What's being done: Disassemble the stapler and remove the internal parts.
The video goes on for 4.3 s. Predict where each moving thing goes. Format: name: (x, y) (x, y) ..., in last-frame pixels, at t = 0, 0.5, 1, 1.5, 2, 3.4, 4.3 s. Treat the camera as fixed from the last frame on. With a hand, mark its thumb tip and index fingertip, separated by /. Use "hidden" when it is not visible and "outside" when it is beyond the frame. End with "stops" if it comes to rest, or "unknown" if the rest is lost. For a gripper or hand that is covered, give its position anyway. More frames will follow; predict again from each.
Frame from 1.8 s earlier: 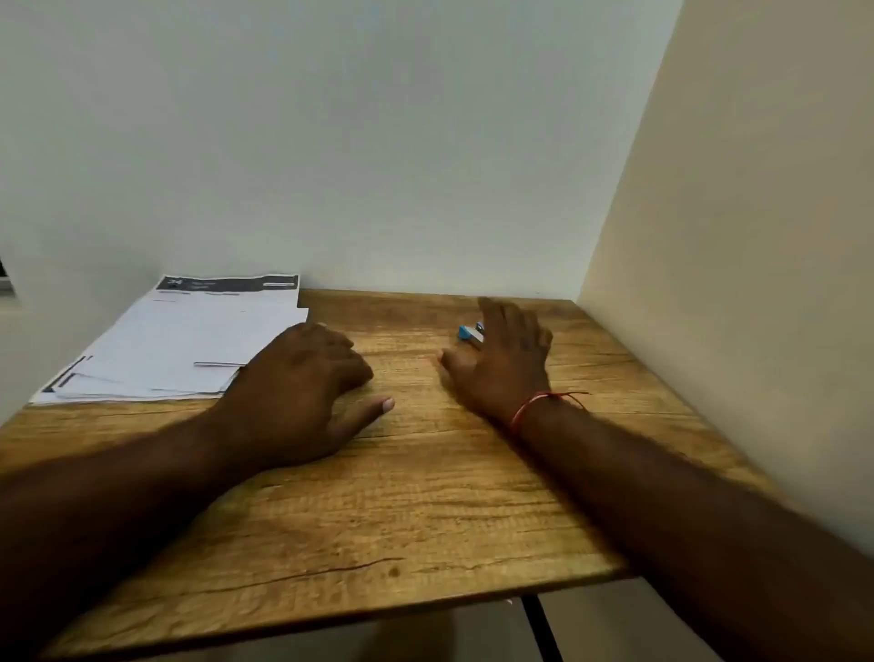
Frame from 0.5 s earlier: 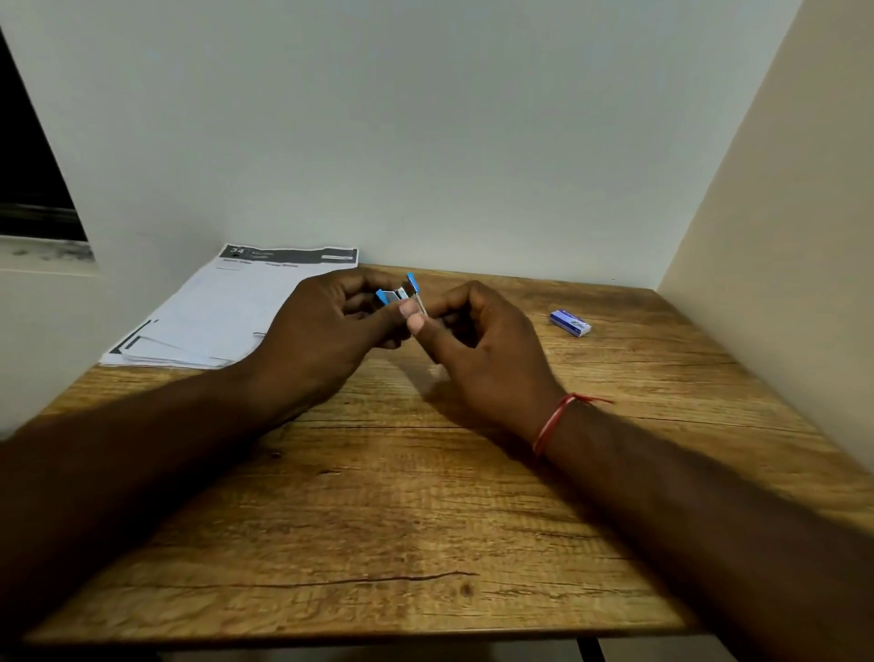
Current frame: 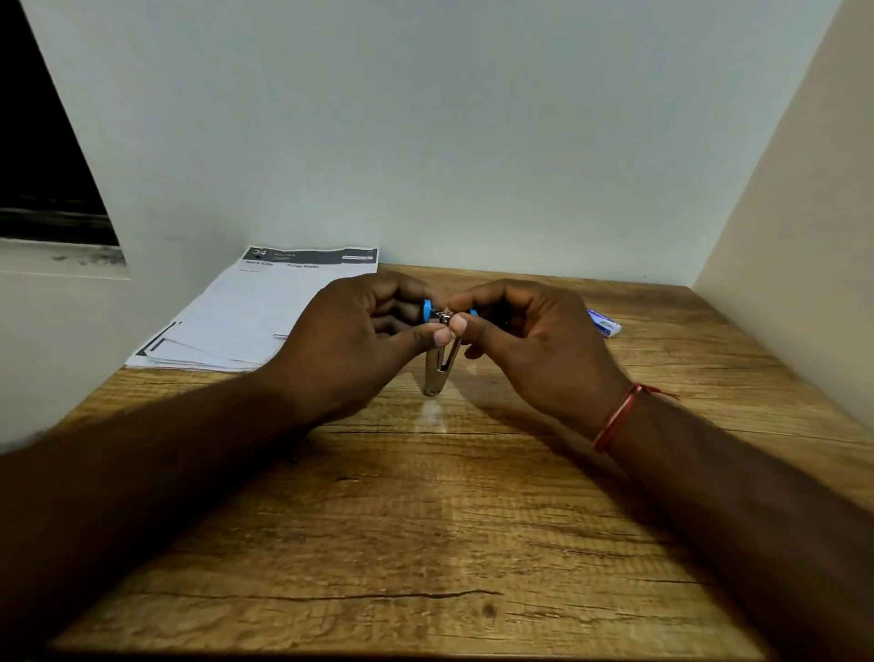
small metal stapler with blue tips: (440, 352) (433, 357) (436, 361) (437, 367) (438, 366) (473, 360) (471, 360)
left hand: (449, 335)/(436, 309) (424, 326)/(419, 302) (434, 331)/(434, 300) (447, 330)/(453, 296) (451, 325)/(448, 303) (461, 385)/(484, 322) (459, 381)/(464, 357)
right hand: (461, 321)/(453, 311) (487, 337)/(488, 327) (475, 356)/(470, 328) (454, 334)/(453, 324) (456, 324)/(455, 331) (494, 324)/(488, 327) (489, 326)/(481, 326)

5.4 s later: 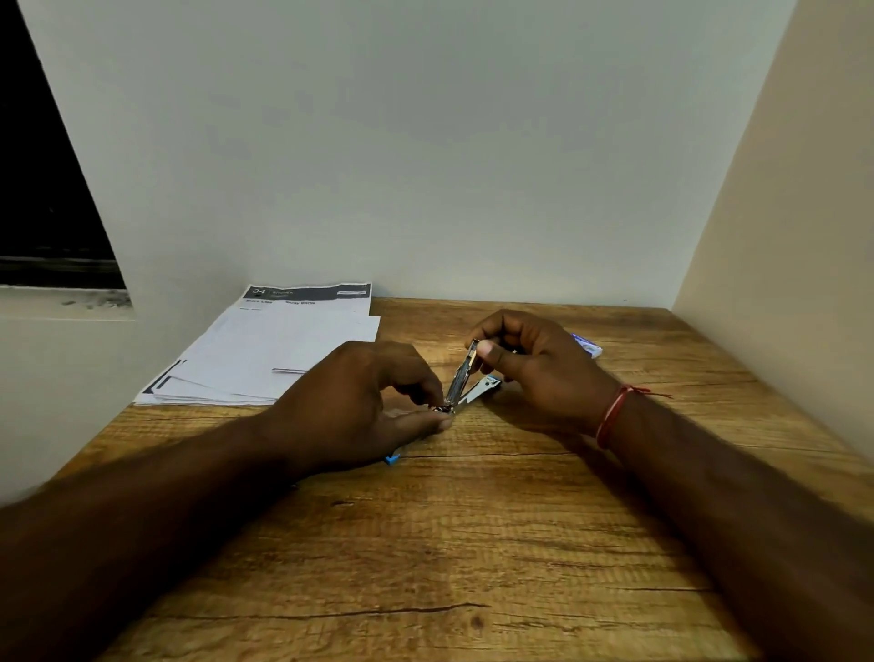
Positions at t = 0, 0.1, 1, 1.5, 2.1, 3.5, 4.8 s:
small metal stapler with blue tips: (459, 390) (458, 388) (449, 382) (450, 388) (464, 388) (450, 396) (437, 365)
left hand: (443, 419)/(434, 408) (443, 419)/(428, 411) (435, 410)/(424, 398) (429, 395)/(424, 384) (430, 394)/(430, 377) (437, 389)/(430, 382) (427, 401)/(431, 354)
right hand: (481, 347)/(473, 350) (477, 345)/(470, 346) (469, 350)/(455, 302) (470, 360)/(468, 363) (441, 395)/(433, 383) (447, 377)/(455, 378) (478, 385)/(481, 376)

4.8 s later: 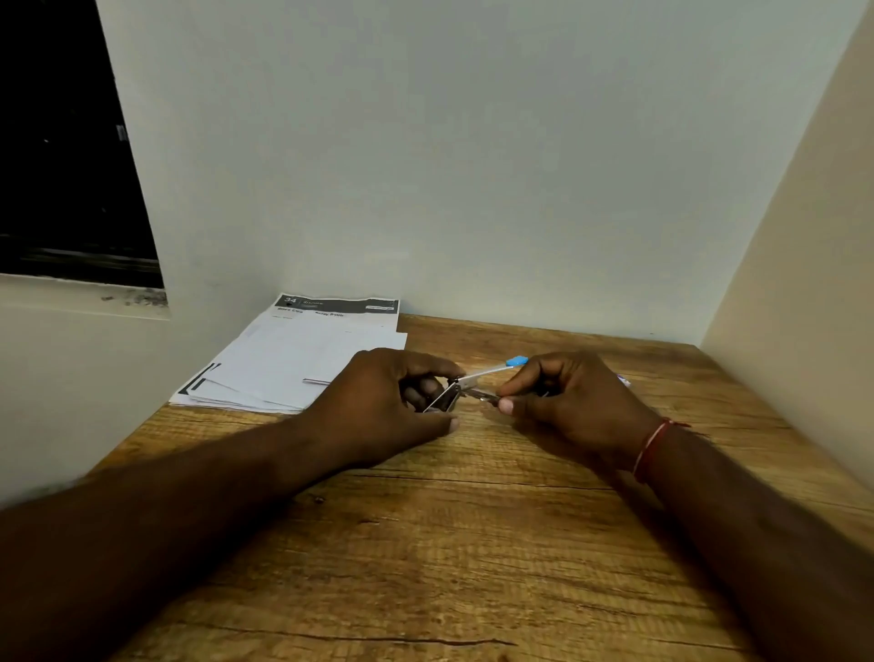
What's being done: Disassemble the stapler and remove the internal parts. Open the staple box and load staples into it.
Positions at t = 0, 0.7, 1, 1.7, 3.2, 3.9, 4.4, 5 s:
small metal stapler with blue tips: (464, 388) (469, 401) (468, 396) (478, 398) (463, 405) (482, 408) (490, 407) (490, 407)
blue and white staple box: (624, 381) (624, 381) (624, 381) (624, 381) (624, 381) (606, 375) (523, 361) (488, 399)
left hand: (453, 424)/(459, 376) (456, 424)/(459, 378) (453, 410)/(462, 377) (445, 395)/(458, 393) (437, 409)/(440, 381) (431, 409)/(440, 376) (448, 357)/(441, 363) (463, 385)/(467, 408)
right hand: (504, 411)/(508, 402) (497, 423)/(498, 409) (495, 419)/(492, 399) (515, 375)/(503, 382) (479, 463)/(474, 449) (581, 388)/(609, 380) (515, 376)/(520, 349) (476, 412)/(478, 388)

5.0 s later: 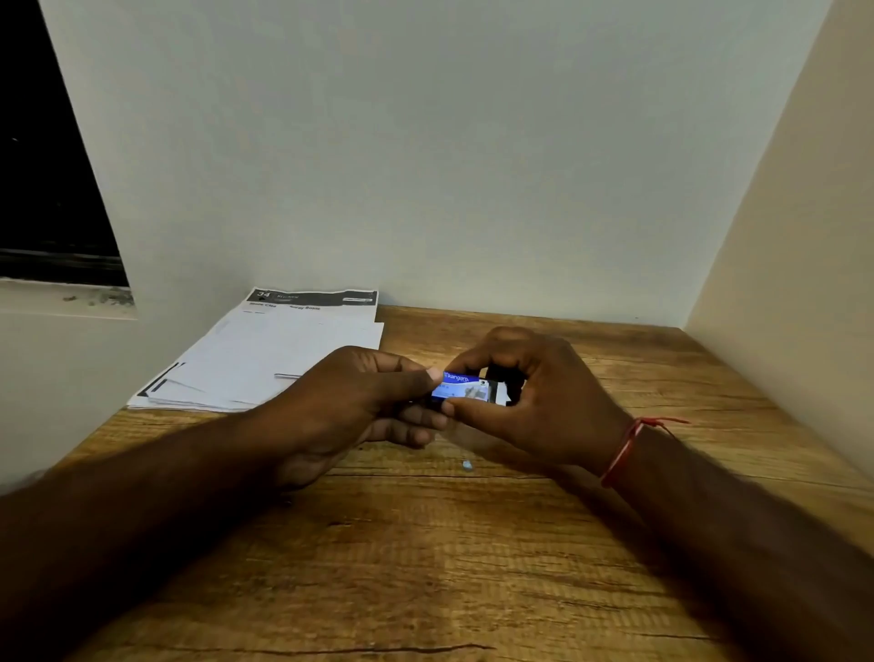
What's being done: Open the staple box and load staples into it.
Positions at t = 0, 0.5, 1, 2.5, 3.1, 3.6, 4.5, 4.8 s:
blue and white staple box: (463, 388) (461, 393) (444, 413) (440, 433) (440, 433) (445, 440) stops
strip of staples: hidden hidden hidden (469, 429) (482, 430) (466, 372) stops
left hand: (439, 375)/(445, 398) (449, 418)/(441, 388) (424, 427)/(424, 401) (421, 436)/(428, 413) (423, 443)/(426, 416) (452, 389)/(450, 379) (450, 396)/(440, 399) (452, 392)/(447, 384)
right hand: (454, 402)/(455, 378) (454, 419)/(452, 356) (479, 427)/(471, 389) (481, 424)/(480, 426) (489, 412)/(488, 426) (474, 358)/(468, 362) (467, 387)/(458, 378) (474, 370)/(469, 366)

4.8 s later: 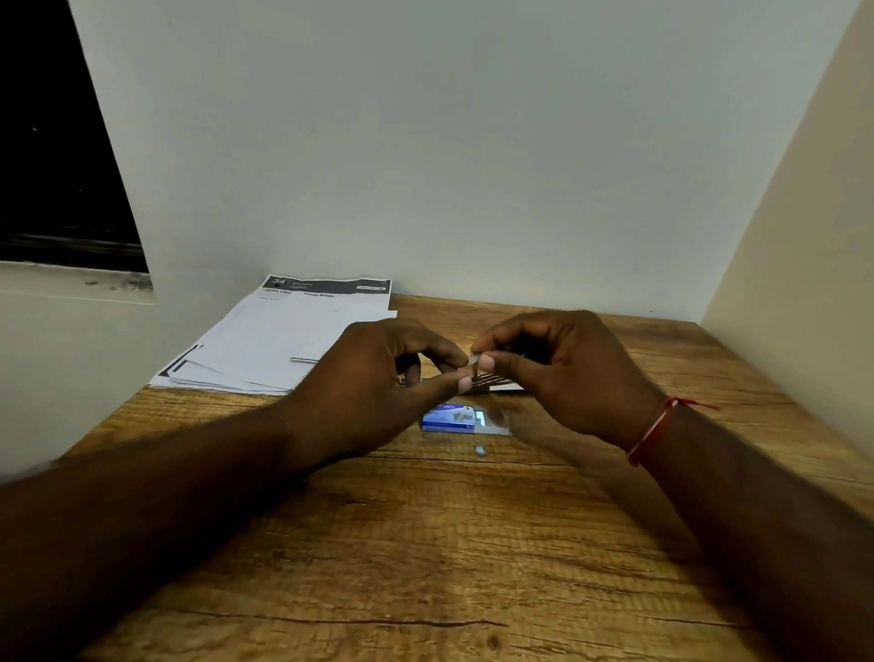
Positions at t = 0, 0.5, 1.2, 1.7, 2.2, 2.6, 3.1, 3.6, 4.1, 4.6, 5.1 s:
small metal stapler with blue tips: (492, 384) (470, 385) (465, 388) (466, 390) (468, 388) (472, 388) (475, 388) (481, 384) (491, 380) (489, 382) (482, 380)
strip of staples: (474, 360) (488, 373) (490, 375) (487, 377) (489, 377) (494, 380) (500, 379) hidden hidden hidden hidden
left hand: (465, 380)/(460, 372) (461, 390)/(470, 336) (467, 399)/(475, 332) (472, 401)/(481, 336) (471, 402)/(477, 338) (472, 403)/(481, 346) (472, 400)/(481, 345) (471, 397)/(480, 346) (484, 402)/(490, 352) (485, 410)/(490, 359) (428, 373)/(435, 349)
right hand: (487, 358)/(482, 355) (500, 369)/(497, 366) (499, 369)/(496, 367) (496, 371)/(495, 371) (502, 388)/(482, 370) (513, 377)/(506, 371) (531, 381)/(521, 370) (530, 371)/(530, 361) (516, 371)/(514, 362) (509, 373)/(504, 355) (537, 350)/(528, 320)

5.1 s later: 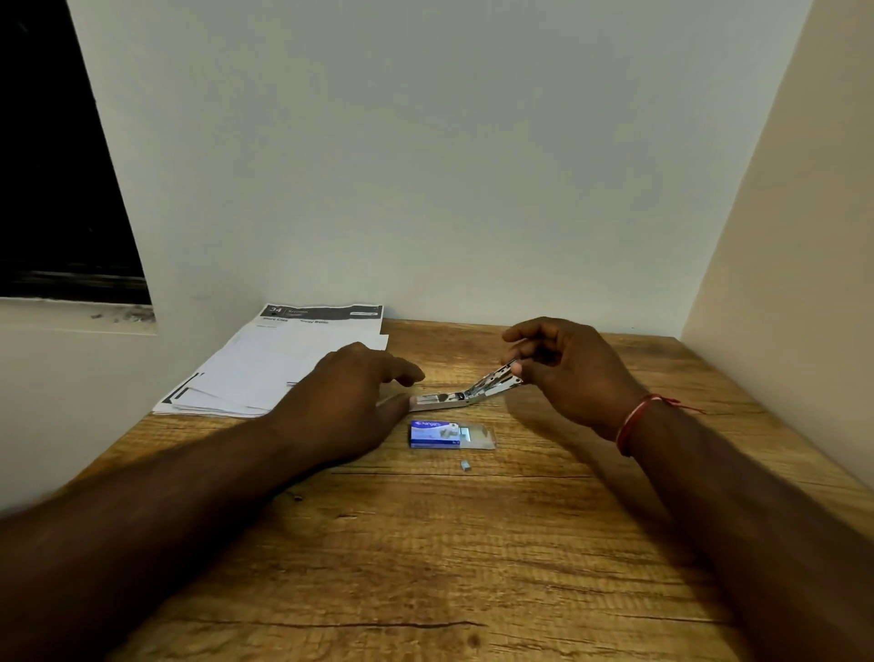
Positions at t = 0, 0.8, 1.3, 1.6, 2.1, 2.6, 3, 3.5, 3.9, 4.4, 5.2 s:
small metal stapler with blue tips: (464, 397) (457, 384) (450, 383) (446, 384) (444, 386) (444, 380) (448, 386) (471, 388) stops
tiny clump of staples: (466, 464) (466, 464) (466, 464) (466, 464) (466, 464) (466, 464) (466, 464) (466, 464) (464, 464) (468, 452) (475, 434)
left hand: (416, 393)/(422, 369) (436, 382)/(422, 348) (450, 395)/(431, 351) (446, 394)/(437, 358) (444, 389)/(445, 359) (440, 388)/(440, 355) (440, 398)/(434, 365) (444, 430)/(433, 399) (439, 452)/(435, 420) (436, 448)/(436, 419) (429, 447)/(430, 425)
right hand: (519, 368)/(509, 340) (478, 370)/(452, 304) (460, 381)/(451, 285) (456, 382)/(445, 276) (453, 385)/(447, 285) (454, 377)/(441, 287) (468, 394)/(471, 330) (486, 387)/(485, 347) (475, 468)/(458, 452) (481, 435)/(472, 427) (502, 428)/(493, 413)

